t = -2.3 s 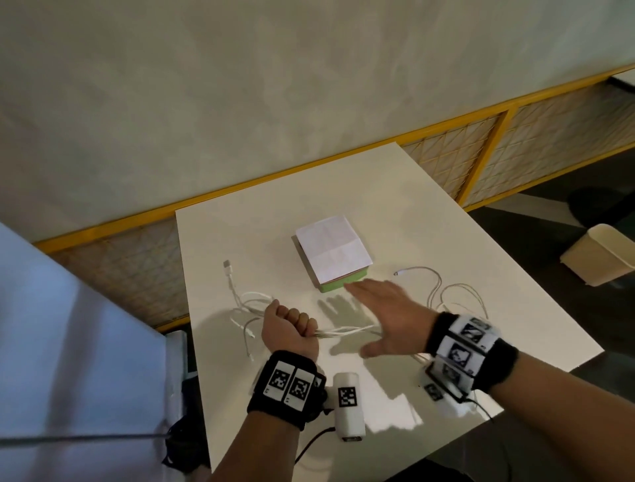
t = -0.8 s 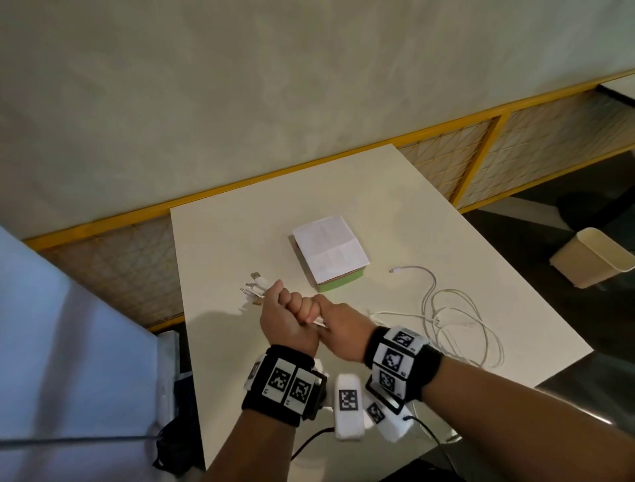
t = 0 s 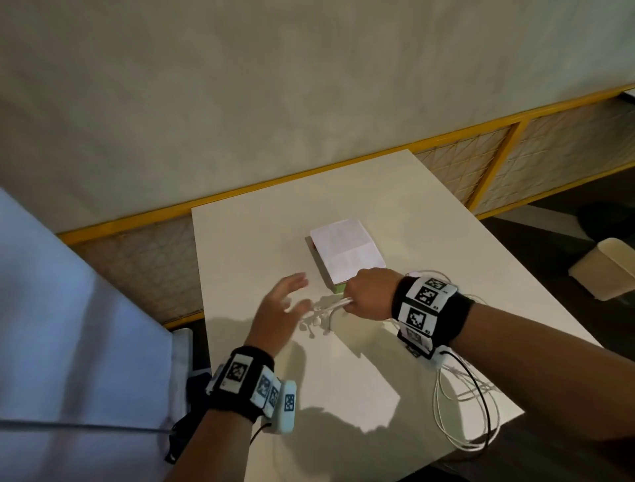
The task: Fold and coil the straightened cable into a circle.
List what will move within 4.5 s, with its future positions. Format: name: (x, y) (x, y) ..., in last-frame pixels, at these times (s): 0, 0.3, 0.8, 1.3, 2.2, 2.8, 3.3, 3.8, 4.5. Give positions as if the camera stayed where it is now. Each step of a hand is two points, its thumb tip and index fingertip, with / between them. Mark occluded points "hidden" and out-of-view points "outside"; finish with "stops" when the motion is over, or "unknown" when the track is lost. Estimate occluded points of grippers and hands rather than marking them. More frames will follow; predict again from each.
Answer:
white cable bundle: (397, 323) (422, 338) (392, 337) (363, 339) (357, 347) (353, 340) (342, 320) (339, 339) (345, 304)
left hand: (310, 303)/(308, 279) (340, 305)/(345, 323) (371, 322)/(351, 306) (382, 317)/(370, 301) (369, 292)/(360, 307) (362, 289)/(353, 312) (345, 270)/(347, 290) (338, 284)/(323, 308) (331, 283)/(344, 304)
right hand: (343, 301)/(359, 306) (343, 295)/(364, 296) (333, 285)/(353, 291) (332, 246)/(358, 268) (329, 234)/(348, 264) (330, 226)/(330, 265) (329, 344)/(328, 347) (369, 337)/(381, 331) (356, 280)/(344, 255)

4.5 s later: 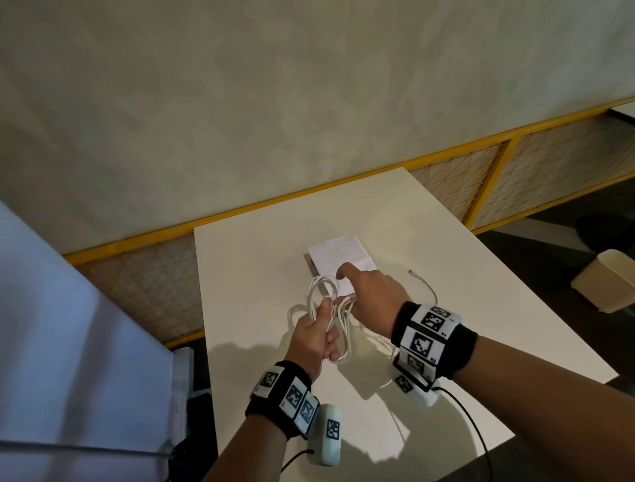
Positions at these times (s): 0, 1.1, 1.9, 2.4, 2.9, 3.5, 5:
white cable bundle: (340, 320) (352, 333) (349, 328) (349, 334) (333, 323) (315, 326) (351, 351)
left hand: (327, 299)/(340, 319) (375, 336)/(369, 341) (368, 331)/(378, 322) (360, 334)/(367, 341) (342, 294)/(346, 315) (325, 292)/(316, 309) (381, 367)/(366, 364)
right hand: (351, 296)/(339, 272) (355, 297)/(340, 287) (345, 301)/(323, 297) (346, 293)/(325, 291) (339, 338)/(338, 289) (380, 355)/(394, 360) (361, 313)/(349, 303)

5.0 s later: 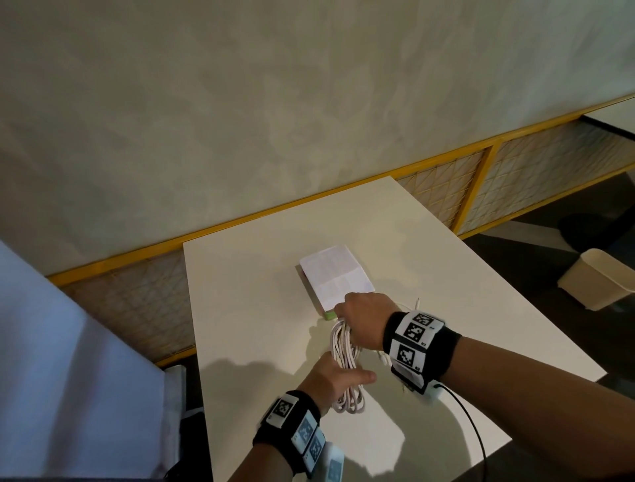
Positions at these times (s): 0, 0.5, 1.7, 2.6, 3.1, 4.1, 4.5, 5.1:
white cable bundle: (345, 364) (351, 361) (343, 341) (314, 314) (303, 315) (340, 356) (331, 355) (341, 357)
left hand: (375, 378)/(360, 375) (377, 382)/(364, 375) (363, 351)/(353, 348) (331, 302)/(329, 324) (313, 298)/(315, 312) (368, 372)/(359, 372) (357, 363)/(353, 376) (358, 366)/(363, 370)
right hand: (353, 325)/(341, 315) (354, 326)/(355, 332) (344, 321)/(332, 319) (330, 369)/(327, 316) (336, 354)/(353, 366) (336, 355)/(347, 351) (344, 338)/(337, 315) (314, 359)/(335, 290)

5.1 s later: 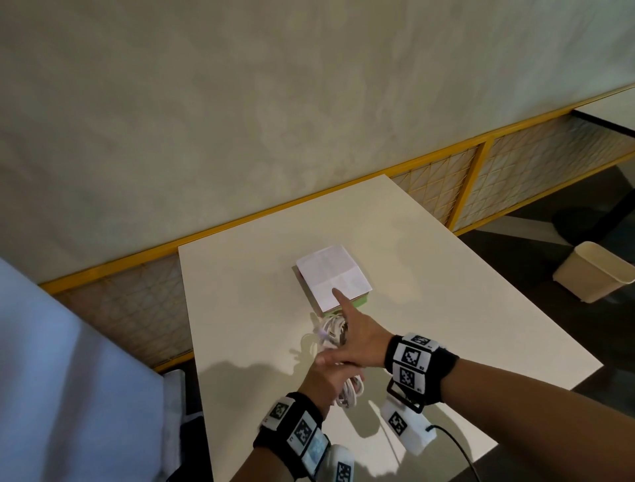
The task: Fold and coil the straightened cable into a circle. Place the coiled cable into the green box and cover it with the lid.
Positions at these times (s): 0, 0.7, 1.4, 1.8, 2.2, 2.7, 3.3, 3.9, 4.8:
white cable bundle: (339, 358) (339, 347) (304, 321) (303, 301) (307, 296) (307, 298) (308, 300) (348, 318) (359, 324)
green box drawer tray: (355, 302) (355, 302) (355, 302) (355, 302) (345, 301) (361, 326) stops
left hand: (357, 366)/(362, 369) (360, 361)/(360, 356) (318, 322)/(311, 340) (318, 300)/(315, 315) (323, 301)/(320, 312) (322, 300)/(319, 312) (322, 299)/(321, 315) (356, 339)/(352, 324) (331, 319)/(324, 300)
right hand: (313, 361)/(332, 290) (320, 337)/(325, 317) (340, 313)/(345, 306) (359, 330)/(346, 301) (356, 322)/(349, 304) (376, 354)/(376, 353) (367, 340)/(370, 333) (330, 319)/(336, 320) (367, 324)/(373, 325)

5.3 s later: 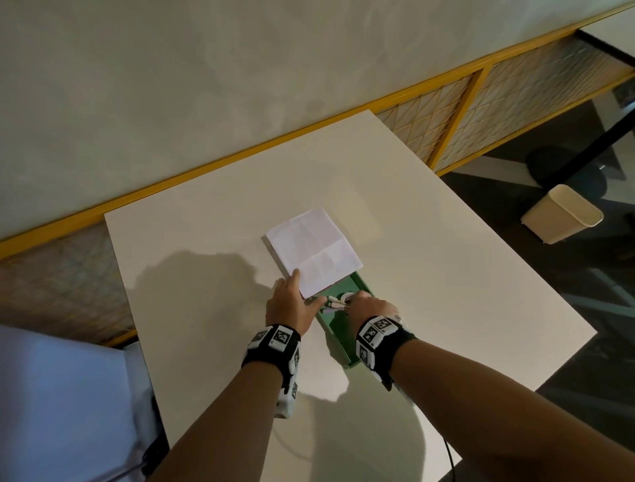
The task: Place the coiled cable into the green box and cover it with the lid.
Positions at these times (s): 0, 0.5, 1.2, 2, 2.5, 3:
white cable bundle: (345, 305) (333, 296) (328, 298) (341, 306) (335, 300) (335, 297)
green box drawer tray: (346, 318) (346, 318) (346, 318) (343, 311) (337, 303) (336, 300)
left hand: (325, 296)/(296, 270) (322, 291)/(299, 273) (319, 297)/(295, 270) (298, 294)/(295, 274) stops
right hand: (356, 309)/(363, 306) (344, 294)/(355, 286) (320, 303)/(344, 278) (373, 355)/(362, 327) (363, 326)/(356, 308) (355, 322)/(352, 307)

